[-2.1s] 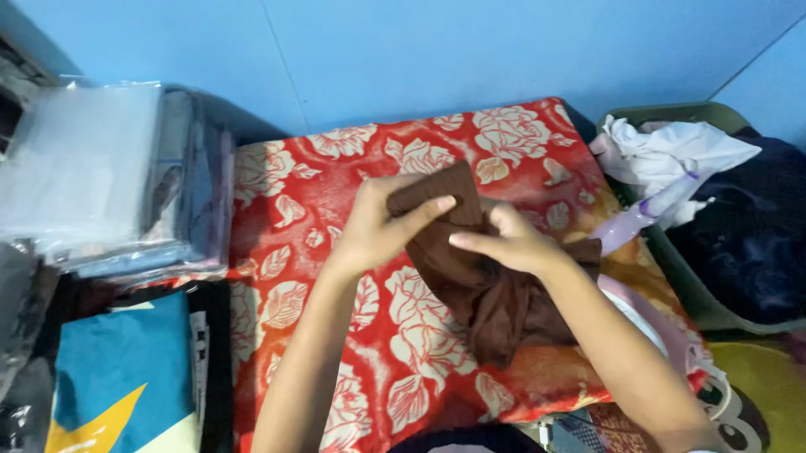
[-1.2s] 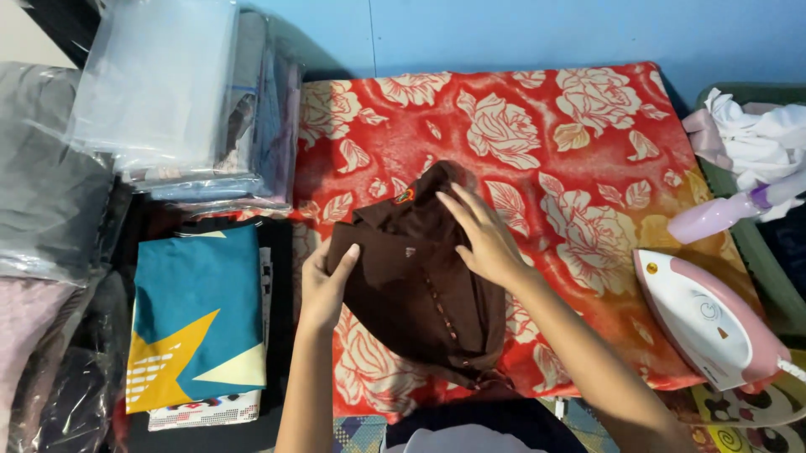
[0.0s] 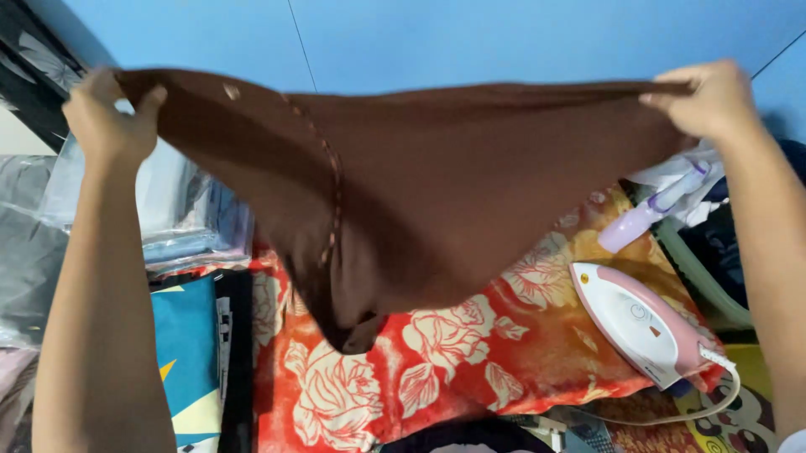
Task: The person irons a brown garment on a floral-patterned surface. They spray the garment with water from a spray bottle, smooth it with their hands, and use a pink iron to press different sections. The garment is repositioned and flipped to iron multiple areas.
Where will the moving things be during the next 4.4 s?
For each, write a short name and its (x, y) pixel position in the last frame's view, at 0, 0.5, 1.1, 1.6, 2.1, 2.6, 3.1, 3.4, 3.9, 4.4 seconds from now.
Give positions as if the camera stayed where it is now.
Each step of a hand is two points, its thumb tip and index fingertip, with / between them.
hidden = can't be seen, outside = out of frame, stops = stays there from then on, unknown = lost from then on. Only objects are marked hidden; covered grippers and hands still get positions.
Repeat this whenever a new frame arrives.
brown garment with emblem: (403, 189) (426, 102) (389, 201) (385, 213) (398, 212) (398, 220) (395, 227) stops
pink and white iron: (642, 322) (642, 322) (642, 322) (641, 283) (678, 274) stops
purple spray bottle: (649, 211) (649, 211) (649, 211) (649, 211) (649, 211) (649, 211) (649, 211) (590, 160) (400, 260) (418, 213)
left hand: (156, 87)/(128, 90) (106, 103)/(117, 104) (244, 292)/(252, 279) (309, 314)/(290, 282) (291, 311)/(299, 268) (273, 322)/(279, 289) (292, 347)/(267, 320) (285, 356)/(259, 334) stops

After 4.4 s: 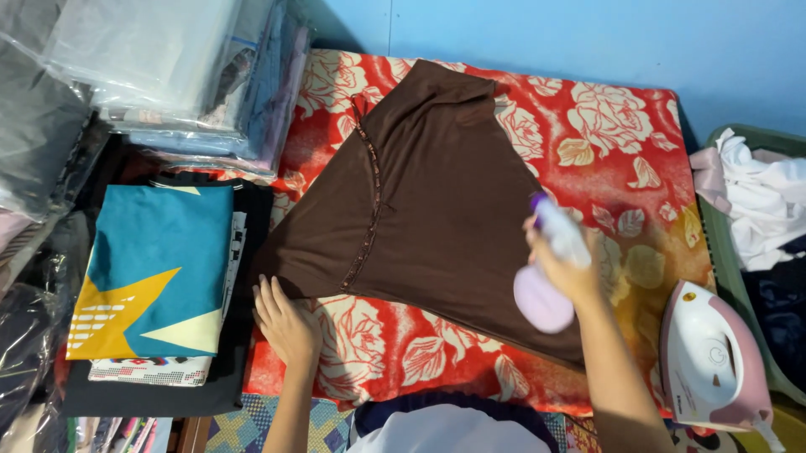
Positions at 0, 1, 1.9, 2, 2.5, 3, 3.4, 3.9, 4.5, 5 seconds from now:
pink and white iron: (712, 359) (712, 359) (699, 353) (665, 342) (563, 311) (563, 305) (530, 302) (488, 284) (476, 274) (625, 321)
purple spray bottle: (550, 267) (657, 295) (692, 213) stops
left hand: (296, 310)/(274, 279) (451, 317)/(452, 274) (463, 312)/(451, 274) (462, 312)/(450, 273) (463, 312)/(444, 270) (384, 262)/(360, 235) (369, 260)/(353, 237) (356, 261)/(351, 239) stops
right hand: (527, 236)/(528, 230) (699, 268)/(689, 250) (713, 328)/(719, 337) (676, 311)/(676, 304) (544, 282)/(560, 287) (544, 277)/(558, 281) (506, 285)/(507, 272) (457, 271)/(463, 260) (444, 254)/(455, 248) (617, 279)/(626, 285)

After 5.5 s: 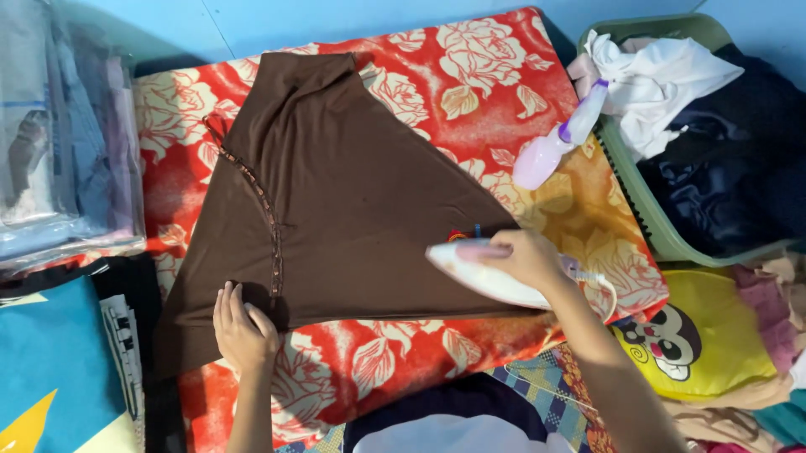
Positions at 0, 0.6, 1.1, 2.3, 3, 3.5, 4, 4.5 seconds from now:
pink and white iron: (501, 271) (589, 301) (350, 223) (359, 224) (359, 224) (359, 224) (359, 224) (355, 236)
left hand: (247, 309)/(237, 285) (242, 310)/(228, 289) (249, 305)/(233, 282) (473, 351)/(475, 366) (534, 446)/outside (459, 379)/(465, 378) (284, 299)/(281, 287) (277, 285)/(245, 264)
right hand: (479, 259)/(492, 253) (604, 299)/(617, 282) (370, 225)/(371, 189) (465, 395)/(464, 385) outside unknown

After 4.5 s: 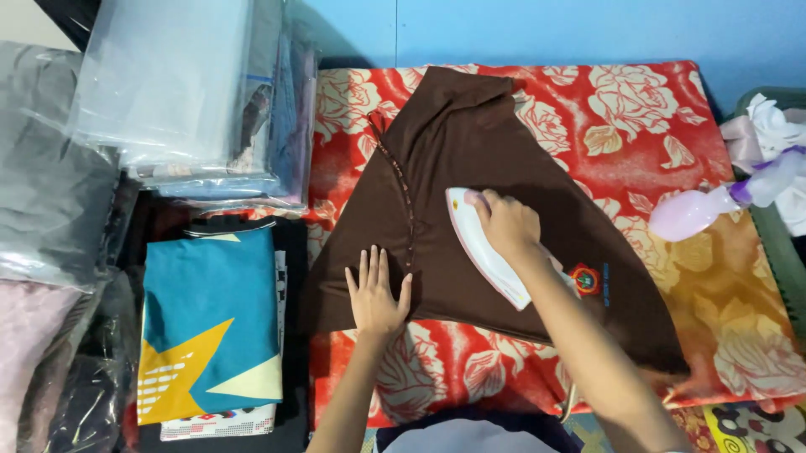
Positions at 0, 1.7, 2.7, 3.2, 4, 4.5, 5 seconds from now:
pink and white iron: (497, 245) (538, 237) (528, 239) (521, 241) (481, 251) (485, 242) (572, 270)
left hand: (410, 276)/(384, 251) outside unknown
right hand: (473, 206)/(485, 202) (507, 198)/(515, 190) (496, 214)/(498, 203) (492, 228)/(485, 215) (449, 236)/(454, 218) (456, 218)/(466, 205) (541, 255)/(542, 236)

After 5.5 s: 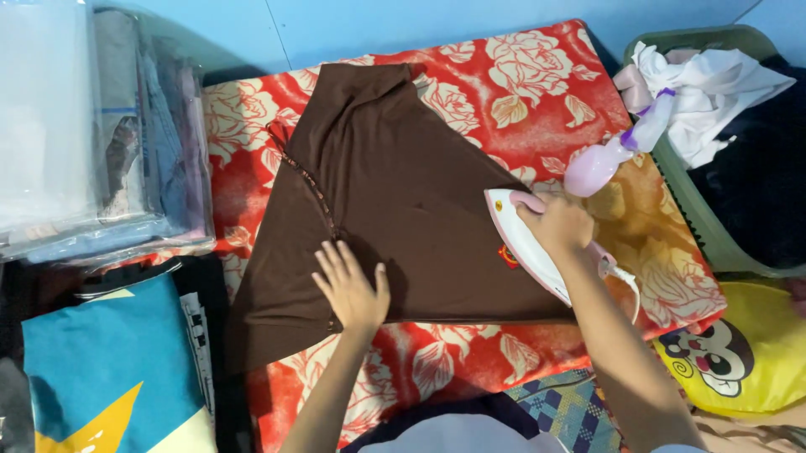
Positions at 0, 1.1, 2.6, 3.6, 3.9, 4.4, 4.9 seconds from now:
pink and white iron: (542, 245) (467, 208) (505, 266) (302, 298) (296, 290) (317, 275) (328, 239)
left hand: (377, 268)/(339, 243) (413, 274)/(377, 244) (404, 279)/(373, 249) (293, 340)/(243, 337) (291, 340)/(244, 334) stops
right hand: (513, 208)/(526, 195) (441, 203)/(442, 184) (482, 263)/(479, 239) (256, 312)/(257, 289) (248, 306)/(250, 281) (277, 275)/(281, 252) (286, 223)/(302, 208)

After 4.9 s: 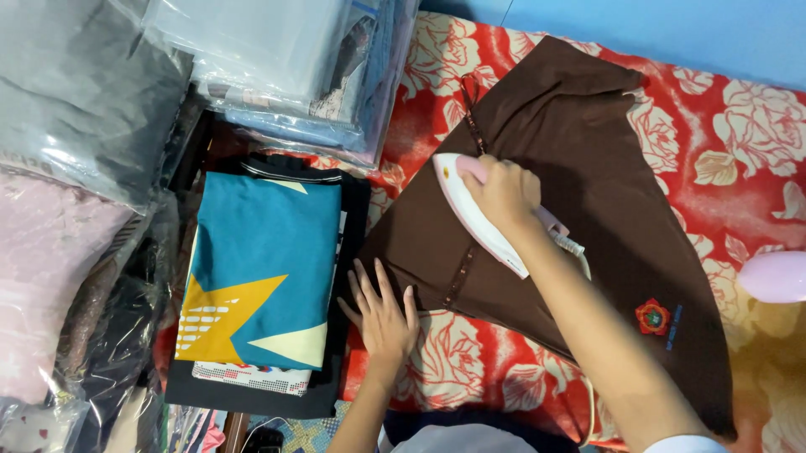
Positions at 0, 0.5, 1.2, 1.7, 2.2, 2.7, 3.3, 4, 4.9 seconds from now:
pink and white iron: (491, 214) (495, 215) (467, 237) (449, 258) (482, 261) (526, 274) (613, 336) (713, 357) (595, 325)
right hand: (462, 180)/(479, 172) (465, 179)/(481, 170) (424, 227)/(433, 207) (402, 248)/(411, 225) (447, 247)/(455, 224) (493, 258)/(501, 234) (583, 322)/(590, 294) (702, 317)/(723, 311) (556, 322)/(561, 293)

